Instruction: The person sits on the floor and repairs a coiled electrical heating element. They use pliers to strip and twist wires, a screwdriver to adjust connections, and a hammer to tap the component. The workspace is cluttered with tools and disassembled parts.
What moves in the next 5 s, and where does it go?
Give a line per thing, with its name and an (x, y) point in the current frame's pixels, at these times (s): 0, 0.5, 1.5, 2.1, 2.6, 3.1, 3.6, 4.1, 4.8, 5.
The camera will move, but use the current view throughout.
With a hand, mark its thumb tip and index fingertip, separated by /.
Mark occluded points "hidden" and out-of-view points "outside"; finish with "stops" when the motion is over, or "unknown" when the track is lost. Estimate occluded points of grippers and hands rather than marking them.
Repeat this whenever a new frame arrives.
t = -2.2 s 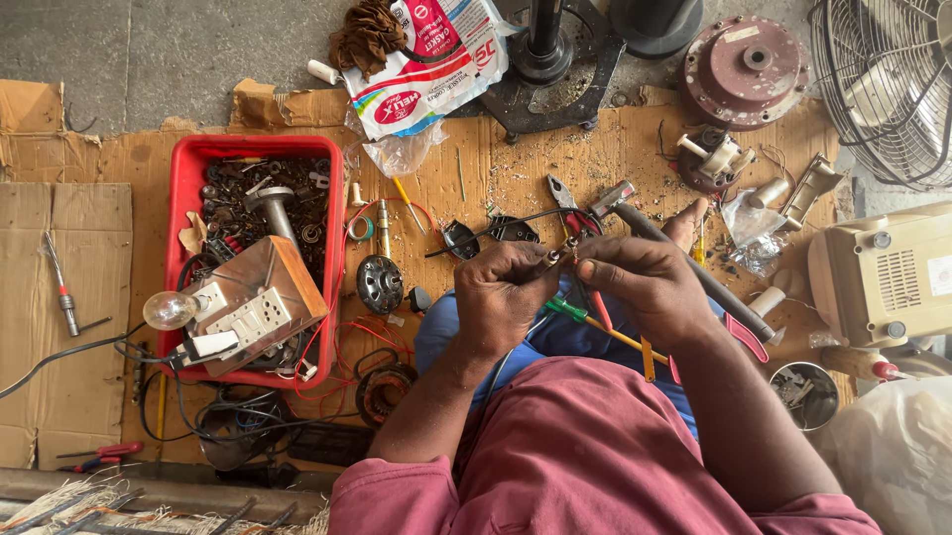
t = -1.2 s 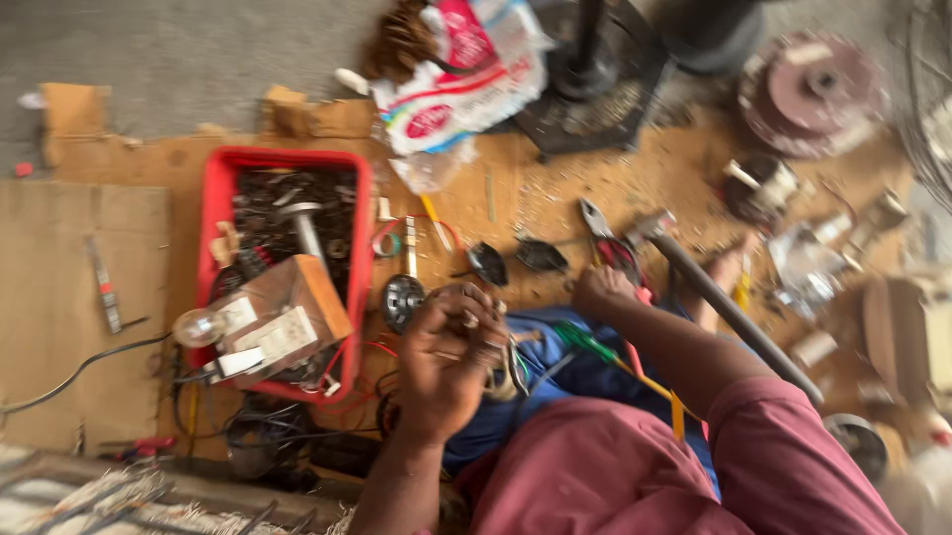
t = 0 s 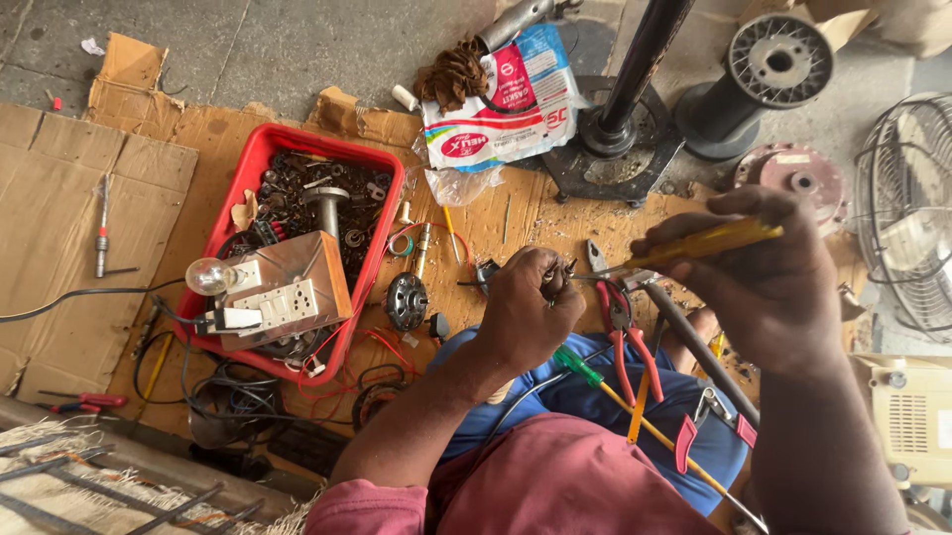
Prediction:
coiled heating element: (533, 327) (542, 322) (509, 360) (569, 320) (550, 314) (584, 330) (517, 353) (513, 346) (510, 338) (508, 338)
yellow-handled screwdriver: (684, 248) (654, 254) (657, 269) (672, 270) (659, 283) (676, 246) (660, 303) (624, 292) (599, 275) (590, 273)
left hand: (570, 287)/(554, 286) (578, 288)/(562, 288) (549, 300)/(540, 292) (596, 313)/(584, 303) (583, 299)/(570, 296) (614, 329)/(606, 321) (575, 300)/(560, 303) (563, 287)/(551, 279) (540, 279)/(535, 279) (534, 272)/(534, 250)
right hand: (683, 271)/(716, 211) (660, 274)/(680, 215) (602, 277)/(630, 243) (623, 275)/(641, 276) (659, 272)/(675, 258) (658, 273)/(657, 226) (609, 306)/(609, 283) (579, 280)/(578, 273) (562, 265)/(558, 257) (556, 259)/(553, 252)

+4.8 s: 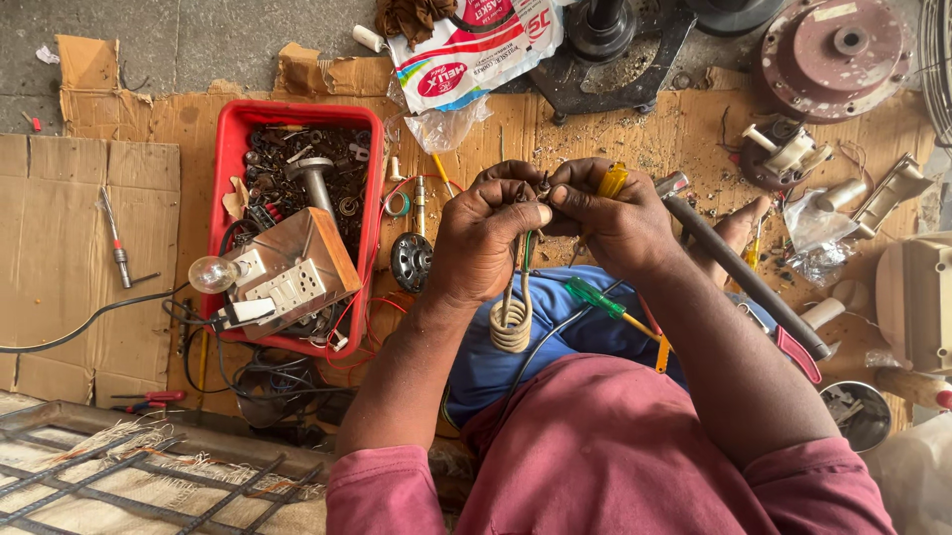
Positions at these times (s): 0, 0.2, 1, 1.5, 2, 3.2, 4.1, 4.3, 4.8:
coiled heating element: (516, 282) (515, 282) (496, 259) (496, 262) (494, 269) (512, 278) (518, 279) (521, 270) (535, 267)
yellow-handled screwdriver: (604, 196) (594, 195) (544, 188) (529, 198) (523, 203) (593, 238) (580, 240) stops
large pliers with light red handles: (643, 302) (643, 302) (643, 302) (643, 302) (643, 302) (643, 302) (667, 249) (652, 203) (693, 245)
left hand: (538, 212)/(533, 213) (532, 205)/(528, 181) (465, 169)/(467, 170) (455, 173)/(447, 177) (446, 163)/(444, 191) (487, 193)/(477, 189) (506, 202)/(497, 193) (518, 179)/(508, 175) (550, 188)/(535, 188)
right hand: (561, 191)/(557, 182) (554, 185)/(550, 178) (507, 186)/(492, 176) (494, 206)/(486, 188) (490, 208)/(479, 203) (552, 234)/(555, 231) (623, 254)/(635, 253) (645, 220)/(642, 223) (658, 308)/(650, 294)

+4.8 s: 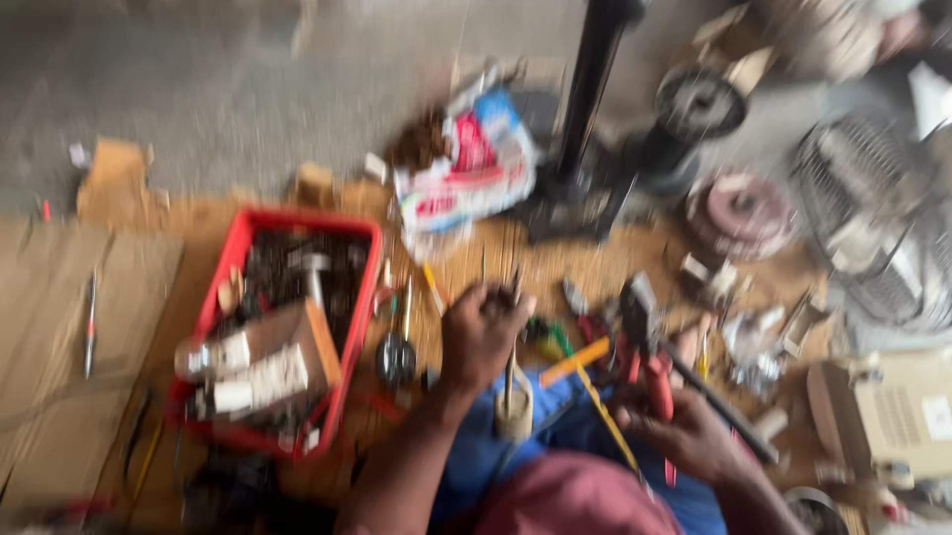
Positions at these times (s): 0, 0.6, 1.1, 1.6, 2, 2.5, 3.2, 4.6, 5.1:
coiled heating element: (513, 374) (521, 376) (520, 378) (522, 376) (519, 375) (520, 374) (523, 367) (517, 370) (532, 381)
large pliers with light red handles: (647, 357) (588, 365) (573, 362) (564, 366) (557, 363) (554, 352) (551, 336) (546, 345) (569, 364)
left hand: (527, 304)/(514, 304) (531, 325)/(527, 311) (527, 326)/(519, 317) (515, 306)/(518, 292) (507, 305)/(509, 289) (514, 304)/(506, 298) (516, 296)/(510, 291) (504, 301)/(500, 296) (517, 306)/(515, 316)
right hand: (624, 420)/(616, 406) (594, 452)/(588, 426) (579, 448)/(572, 427) (588, 450)/(564, 423) (581, 453)/(565, 443) (575, 439)/(560, 427) (562, 431)/(546, 405) (562, 428)/(562, 421) (594, 440)/(571, 410)

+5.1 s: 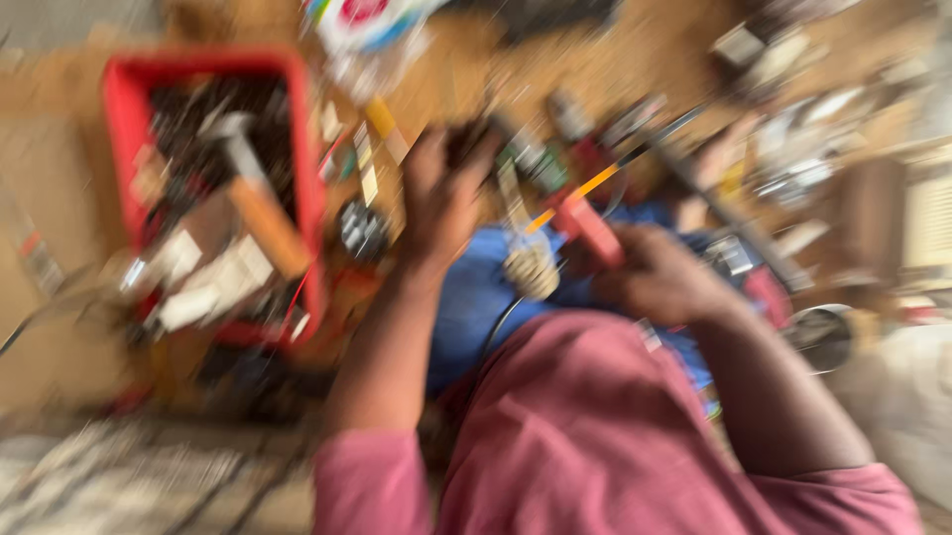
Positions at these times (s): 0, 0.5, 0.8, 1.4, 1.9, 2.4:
coiled heating element: (521, 230) (533, 235) (547, 233) (569, 221) (565, 227) (571, 234)
large pliers with light red handles: (565, 205) (602, 200) (635, 193) (771, 187) (624, 234) (639, 241)
left hand: (492, 136)/(492, 149) (515, 157)/(517, 139) (540, 154)/(554, 137) (564, 138)/(543, 117) (553, 159)/(536, 136) (558, 179)/(554, 148)
right hand: (597, 285)/(570, 254) (656, 289)/(628, 266) (688, 288)/(662, 274) (728, 295)/(716, 259) (642, 328)/(631, 303) (654, 337)/(654, 325)

